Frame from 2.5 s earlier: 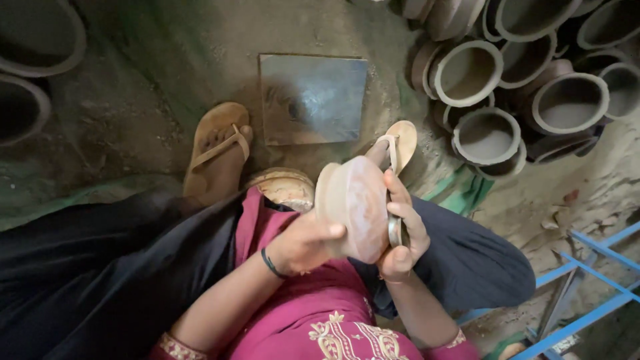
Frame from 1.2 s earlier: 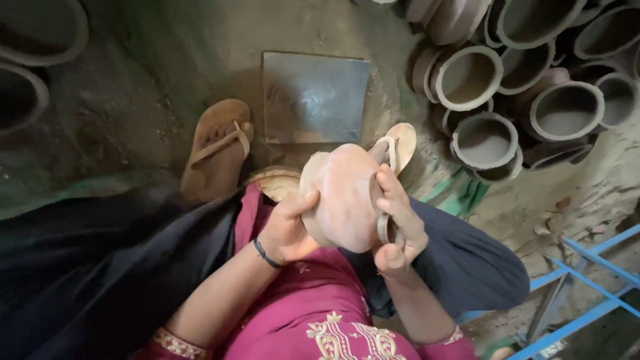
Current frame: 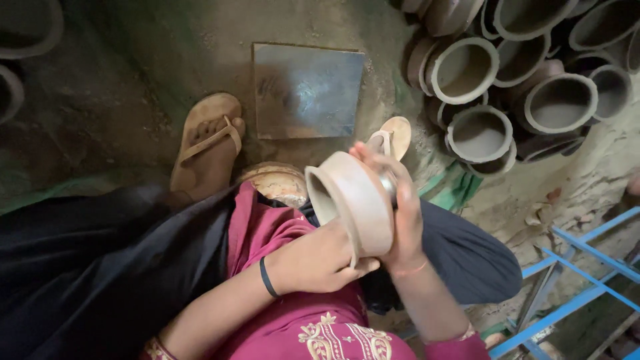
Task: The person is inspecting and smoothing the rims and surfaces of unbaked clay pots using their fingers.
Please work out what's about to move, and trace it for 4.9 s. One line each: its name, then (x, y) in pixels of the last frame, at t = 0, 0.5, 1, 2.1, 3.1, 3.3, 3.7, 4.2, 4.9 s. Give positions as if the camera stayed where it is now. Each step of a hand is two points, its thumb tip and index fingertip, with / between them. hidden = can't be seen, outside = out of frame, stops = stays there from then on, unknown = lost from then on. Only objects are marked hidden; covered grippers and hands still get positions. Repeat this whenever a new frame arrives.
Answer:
small unbaked clay pot: (350, 207) (333, 187) (350, 206) (347, 204) (345, 189) (334, 190) (337, 201) (337, 215) (344, 175)
metal ring tool: (387, 187) (384, 209) (397, 223) (392, 227) (402, 181) (391, 205) (390, 228) (363, 231) hidden
left hand: (372, 271)/(383, 246) (307, 195)/(338, 167) (361, 253)/(380, 227) (341, 236)/(364, 202) (313, 183)/(325, 191) (289, 159)/(320, 154) (294, 169)/(330, 166) (323, 189)/(338, 203) (376, 212)/(378, 165)
right hand: (413, 184)/(377, 157) (402, 215)/(380, 165) (409, 238)/(388, 196) (401, 252)/(384, 198) (420, 187)/(406, 143) (400, 231)/(395, 166) (378, 236)/(391, 194) (352, 237)/(361, 196) (393, 176)/(369, 163)

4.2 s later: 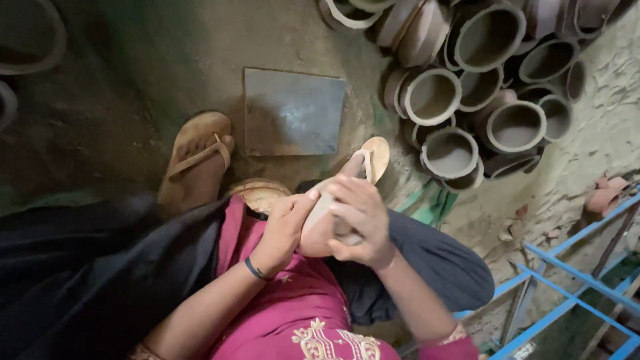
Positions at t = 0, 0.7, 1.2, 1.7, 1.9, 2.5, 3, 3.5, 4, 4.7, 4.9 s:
small unbaked clay pot: (324, 218) (330, 187) (315, 191) (323, 188) (319, 191) (322, 196) (319, 197) (315, 191) (316, 187) (317, 193) (314, 192)
metal ring tool: (348, 230) hidden hidden (351, 161) (356, 168) (366, 184) (332, 210) (329, 206) (347, 221) (337, 217) (340, 212)
left hand: (311, 196)/(325, 209) (358, 200)/(359, 161) (337, 187)/(330, 138) (313, 188)/(307, 193) (315, 181)/(310, 190) (312, 191)/(304, 208) (307, 192)/(302, 215) (305, 185)/(299, 209) (292, 169)/(287, 199) (292, 174)/(283, 202) (285, 168)/(281, 199)
right hand: (338, 236)/(346, 198) (375, 187)/(353, 175) (371, 169)/(348, 155) (364, 166)/(345, 144) (365, 178)/(357, 148) (363, 187)/(373, 160) (308, 208)/(344, 181) (307, 203)/(332, 178) (317, 232)/(356, 188) (321, 215)/(342, 188) (318, 215)/(346, 183)

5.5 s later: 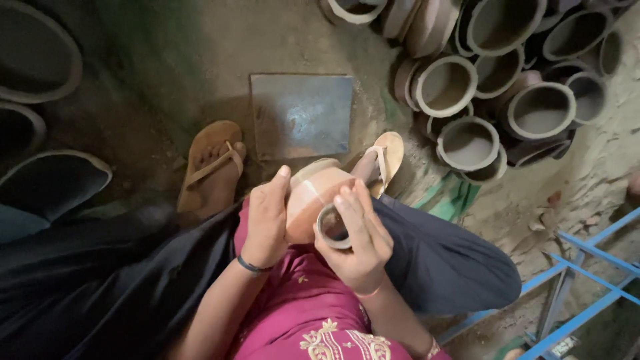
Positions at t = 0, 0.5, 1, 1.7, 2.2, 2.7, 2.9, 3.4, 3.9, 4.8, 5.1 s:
small unbaked clay pot: (319, 198) (325, 200) (328, 198) (339, 197) (340, 195) (337, 198) (339, 196) (330, 194) stops
metal ring tool: (337, 226) (337, 224) (353, 168) (355, 189) (357, 210) (336, 215) (338, 211) (334, 213) (334, 214) (330, 210) (324, 205)
left hand: (284, 171)/(289, 203) (295, 175)/(304, 195) (297, 185)/(294, 217) (332, 222)/(306, 229) (312, 193)/(312, 209) (308, 196)/(318, 206) (310, 193)/(316, 209) (308, 195)/(310, 212) (311, 194)/(314, 207) (306, 189)/(303, 211) (302, 175)/(295, 201)
right hand: (322, 218)/(342, 195) (317, 216)/(345, 191) (362, 172)/(346, 162) (381, 163)/(349, 165) (342, 210)/(373, 183) (316, 217)/(345, 184) (318, 215)/(341, 184) (313, 218)/(339, 185) (316, 217)/(341, 186) (313, 213)/(335, 181) (309, 210)/(329, 181)

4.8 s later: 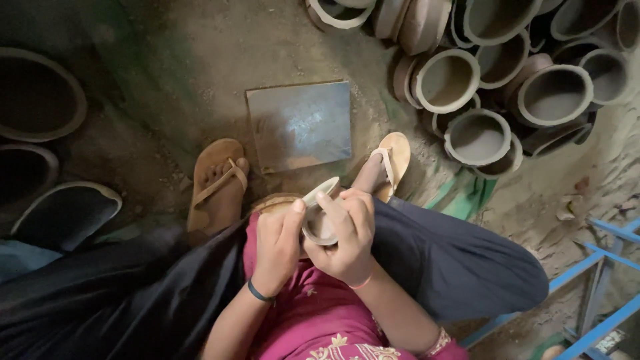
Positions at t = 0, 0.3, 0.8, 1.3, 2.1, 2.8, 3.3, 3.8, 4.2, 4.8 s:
small unbaked clay pot: (324, 207) (320, 206) (311, 196) (303, 202) (307, 208) (328, 205) (325, 211) (324, 212) (324, 223) (329, 213)
metal ring tool: (322, 224) (316, 219) (326, 230) (333, 241) (341, 251) (364, 163) (360, 257) (361, 254) (353, 278) (359, 244)
left hand: (298, 204)/(298, 226) (293, 191)/(290, 216) (284, 181)/(288, 202) (261, 176)/(266, 209) (262, 177)/(288, 187) (295, 197)/(317, 173) (282, 202)/(322, 187) (318, 238)/(337, 204) (287, 216)/(321, 199) (333, 247)/(353, 231)
right hand: (306, 228)/(323, 195) (302, 225)/(318, 195) (311, 236)/(333, 203) (318, 243)/(327, 213) (320, 253)/(335, 225) (368, 160)/(353, 156) (343, 259)/(358, 228) (343, 255)/(362, 227) (334, 268)/(350, 243) (343, 244)/(359, 217)

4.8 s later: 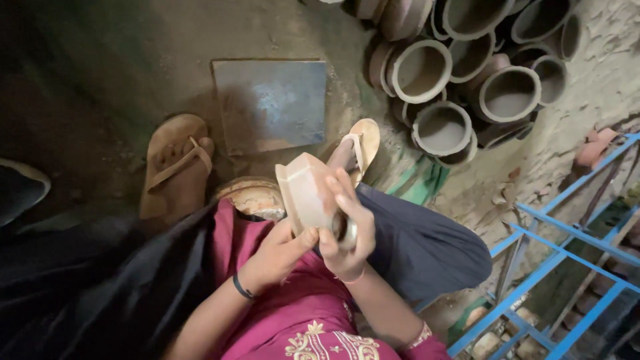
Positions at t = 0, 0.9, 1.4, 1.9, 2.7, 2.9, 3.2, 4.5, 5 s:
small unbaked clay pot: (310, 196) (324, 201) (293, 191) (310, 198) (318, 194) (302, 188) (319, 196) (290, 170) (276, 163)
metal ring tool: (344, 229) (321, 139) (344, 218) (342, 237) (356, 188) (327, 226) (327, 141) (329, 133) (301, 196)
left hand: (312, 231)/(330, 215) (331, 263)/(332, 242) (255, 182)/(294, 164) (301, 238)/(324, 210) (290, 195)/(315, 185) (259, 178)/(296, 163) (315, 237)/(314, 233) (275, 154)/(287, 155) (234, 138)/(258, 127)
right hand: (326, 229)/(345, 201) (339, 144)/(321, 139) (344, 208)/(341, 174) (327, 230)/(348, 204) (349, 183)/(356, 150) (307, 233)/(323, 204) (335, 144)/(316, 140) (324, 136)/(322, 114) (293, 197)/(314, 156)

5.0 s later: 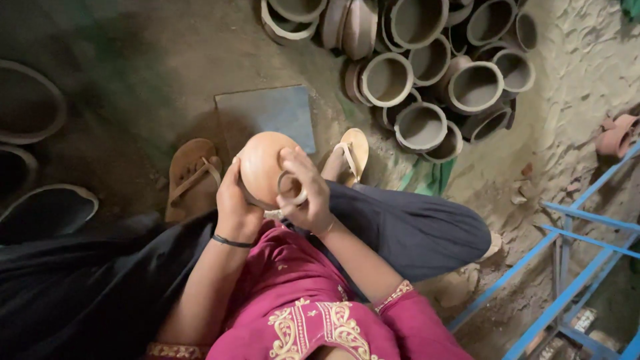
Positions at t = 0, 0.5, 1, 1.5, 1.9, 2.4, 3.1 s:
small unbaked clay pot: (270, 170) (268, 173) (286, 163) (273, 160) (267, 170) (285, 169) (264, 172)
metal ring tool: (291, 188) (276, 174) (310, 115) (295, 196) (279, 165) (302, 131) (283, 156)
left hand: (237, 160)/(254, 148) (240, 164)/(258, 155) (266, 174)/(270, 178) (232, 159)/(256, 145) (228, 173)/(258, 153) (273, 180)/(285, 172) (261, 187)/(284, 172)
right hand: (285, 191)/(294, 154) (263, 187)/(272, 152) (308, 118)/(298, 110) (277, 208)/(292, 170) (262, 171)/(276, 140) (298, 133)/(289, 119) (274, 162)/(279, 135)

